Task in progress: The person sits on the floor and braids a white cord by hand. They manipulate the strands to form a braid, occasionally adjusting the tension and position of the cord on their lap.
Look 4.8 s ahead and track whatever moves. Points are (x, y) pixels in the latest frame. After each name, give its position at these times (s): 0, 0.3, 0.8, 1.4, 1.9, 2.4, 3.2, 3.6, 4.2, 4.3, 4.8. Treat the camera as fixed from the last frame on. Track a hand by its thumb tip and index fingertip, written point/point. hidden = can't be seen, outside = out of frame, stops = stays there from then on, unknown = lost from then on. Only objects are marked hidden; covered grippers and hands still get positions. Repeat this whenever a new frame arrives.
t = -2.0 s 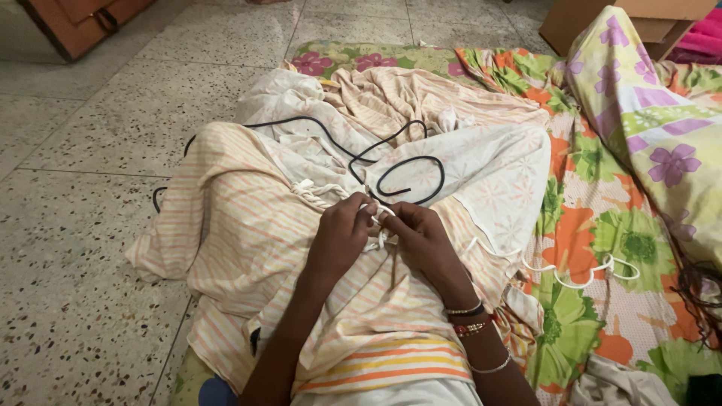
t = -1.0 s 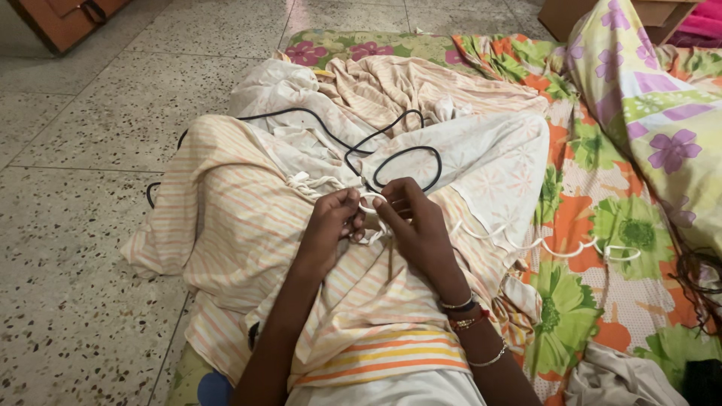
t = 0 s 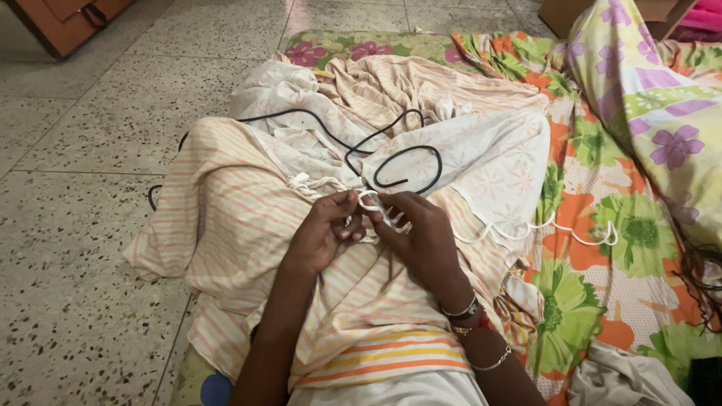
left hand: (352, 193)/(366, 206) (354, 195)/(367, 206) (362, 197)/(372, 205) (357, 194)/(367, 193) (359, 190)/(373, 191) (369, 195)/(369, 191) (373, 195)/(374, 196) (371, 199)/(370, 195) (347, 180)/(352, 184) (347, 182)/(351, 184) (341, 180)/(345, 180)
right hand: (374, 220)/(378, 197) (374, 220)/(379, 198) (384, 214)/(379, 193) (384, 216)/(374, 187) (383, 210)/(384, 184) (380, 214)/(386, 190) (374, 219)/(381, 216) (380, 219)/(390, 243) (393, 232)/(380, 227) (398, 221)/(383, 223) (430, 215)/(412, 217)

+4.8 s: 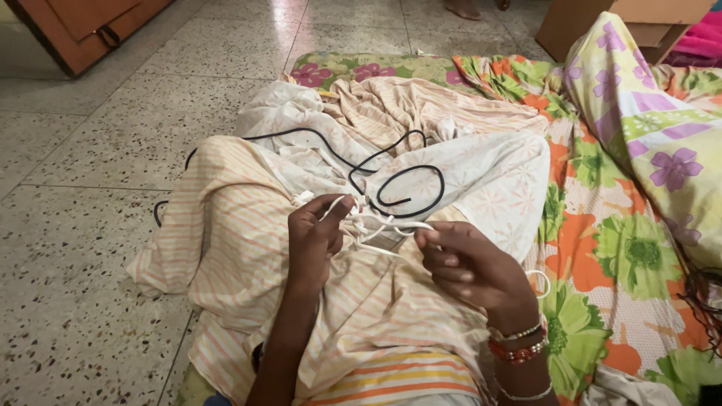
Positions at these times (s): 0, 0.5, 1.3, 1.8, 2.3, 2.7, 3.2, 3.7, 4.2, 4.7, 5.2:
white cord: (375, 226) (378, 226) (371, 233) (362, 234) (357, 238) (363, 232) (360, 232) (357, 232) (357, 232) (364, 233) (387, 241)
left hand: (347, 203)/(351, 203) (349, 204)/(350, 211) (326, 198)/(324, 197) (345, 206)/(345, 207) (350, 209)/(352, 212) (350, 210)/(352, 211) (343, 204)/(344, 206) (340, 203)/(345, 203) (343, 207)/(344, 203) (355, 212)/(357, 211) (387, 230)/(391, 228)
right hand: (437, 240)/(419, 242) (397, 282)/(376, 244) (556, 231)/(534, 233) (476, 217)/(481, 207) (359, 285)/(362, 264) (460, 319)/(446, 301) (549, 380)/(530, 362) (545, 377)/(529, 357) (548, 274)/(534, 267) (470, 223)/(476, 199) (407, 239)/(409, 229)

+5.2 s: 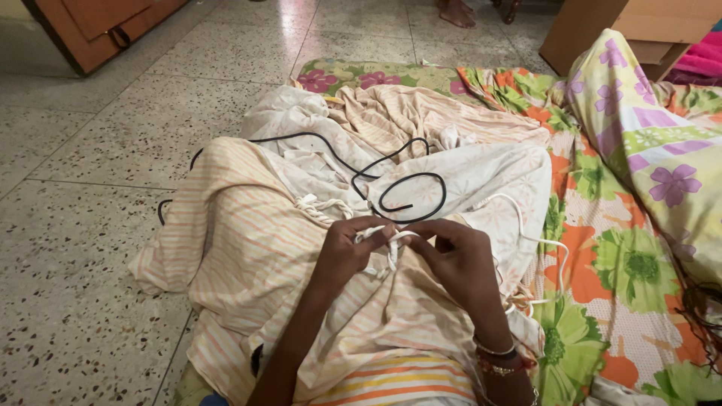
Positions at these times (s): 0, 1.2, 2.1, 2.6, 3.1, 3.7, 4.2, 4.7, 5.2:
white cord: (390, 242) (391, 234) (379, 227) (386, 226) (389, 230) (385, 243) (384, 238) stops
left hand: (391, 231)/(394, 230) (401, 256)/(406, 233) (387, 241)/(387, 222) (384, 235)/(386, 223) (386, 235)/(386, 224) (384, 237)/(389, 218) (385, 239)/(382, 215) (390, 243)/(394, 237) (390, 250)/(389, 224)
right hand: (410, 241)/(413, 230) (411, 227)/(414, 217) (400, 234)/(394, 213) (390, 252)/(388, 215) (397, 249)/(391, 217) (403, 238)/(393, 223) (399, 240)/(392, 227) (411, 236)/(403, 224) (405, 235)/(396, 223)

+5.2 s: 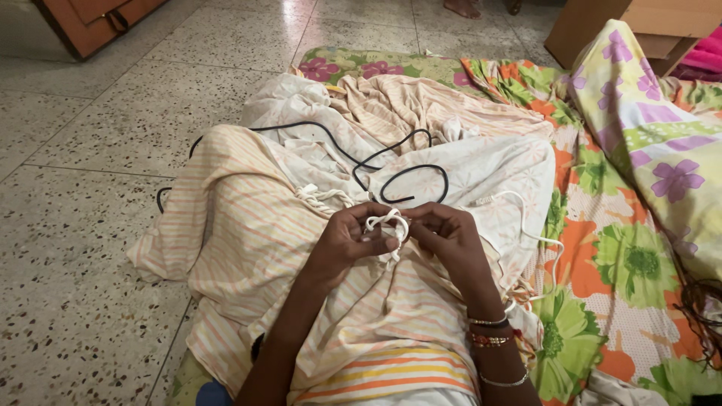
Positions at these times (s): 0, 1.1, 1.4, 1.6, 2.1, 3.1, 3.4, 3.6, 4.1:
white cord: (391, 229) (384, 221) (385, 217) (385, 219) (383, 221) (384, 216) (384, 216) (380, 220) (373, 227)
left hand: (394, 243)/(392, 217) (382, 221)/(378, 207) (388, 220)/(378, 209) (388, 222)/(380, 207) (386, 220)/(379, 216) (380, 210)/(365, 205) (371, 208)/(366, 204) (364, 204)/(371, 208) (351, 198)/(360, 213)
right hand: (409, 228)/(400, 216) (389, 242)/(384, 218) (394, 233)/(388, 217) (393, 235)/(388, 219) (392, 238)/(387, 224) (398, 226)/(393, 224) (395, 228)/(390, 224) (395, 231)/(390, 226) (385, 247)/(381, 255)

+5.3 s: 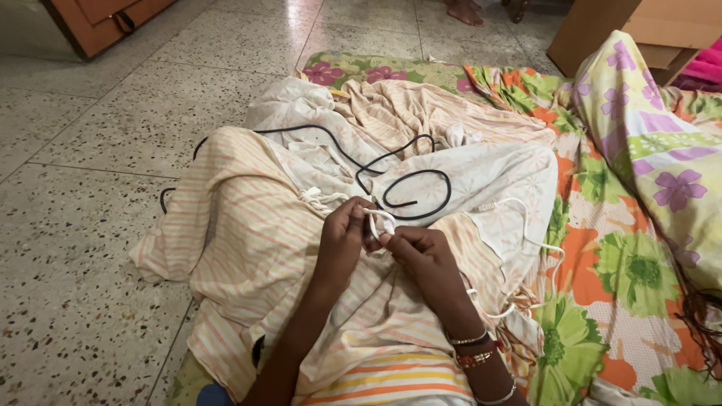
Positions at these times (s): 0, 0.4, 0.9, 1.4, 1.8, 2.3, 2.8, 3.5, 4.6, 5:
white cord: (381, 222) (384, 215) (386, 212) (395, 223) (398, 227) (399, 236) (404, 240) (379, 224) stops
left hand: (361, 204)/(375, 216) (360, 205)/(370, 215) (366, 214)/(374, 209) (380, 212)/(387, 211) (391, 218)/(393, 219) (388, 222)/(397, 218) (393, 229)/(400, 219) (366, 200)/(371, 211) stops
right hand: (387, 241)/(377, 252) (392, 230)/(400, 222) (393, 235)/(398, 217) (410, 223)/(408, 213) (414, 224)/(413, 212) (415, 224)/(404, 214) (416, 222)/(406, 216) (409, 240)/(397, 230) (377, 252)/(370, 248) (380, 252)/(372, 248)

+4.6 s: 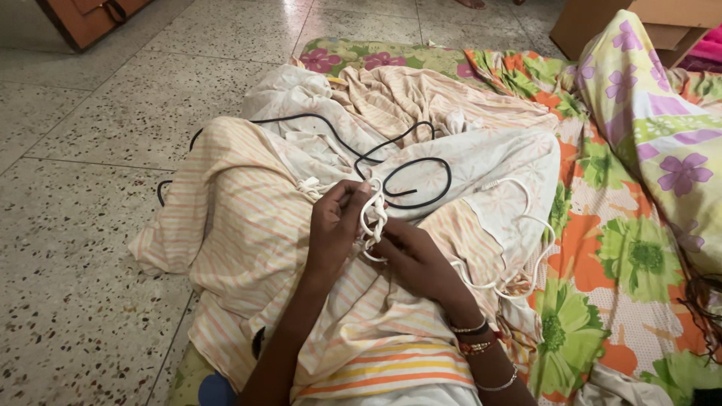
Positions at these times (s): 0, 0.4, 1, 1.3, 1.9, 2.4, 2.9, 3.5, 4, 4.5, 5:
white cord: (375, 217) (373, 217) (380, 214) (382, 211) (395, 222) (400, 228) (402, 232) (398, 237) (398, 238) (402, 216) (392, 213)
left hand: (366, 188)/(372, 199) (365, 189)/(372, 197) (375, 190)/(372, 197) (370, 191)/(370, 202) (387, 203)/(384, 212) (396, 208)/(392, 213) (389, 207)/(393, 217) (391, 204)/(392, 217) (387, 206)/(389, 218) (385, 200)/(386, 209) (379, 195)/(374, 201)
right hand: (376, 243)/(368, 238) (379, 243)/(371, 238) (370, 239)/(382, 254) (391, 217)/(391, 224) (441, 193)/(425, 203) (498, 195)/(468, 200) (457, 259)/(439, 184) (408, 251)/(398, 226) (406, 254)/(400, 224) (543, 197)/(529, 205) (668, 230)/(634, 221)

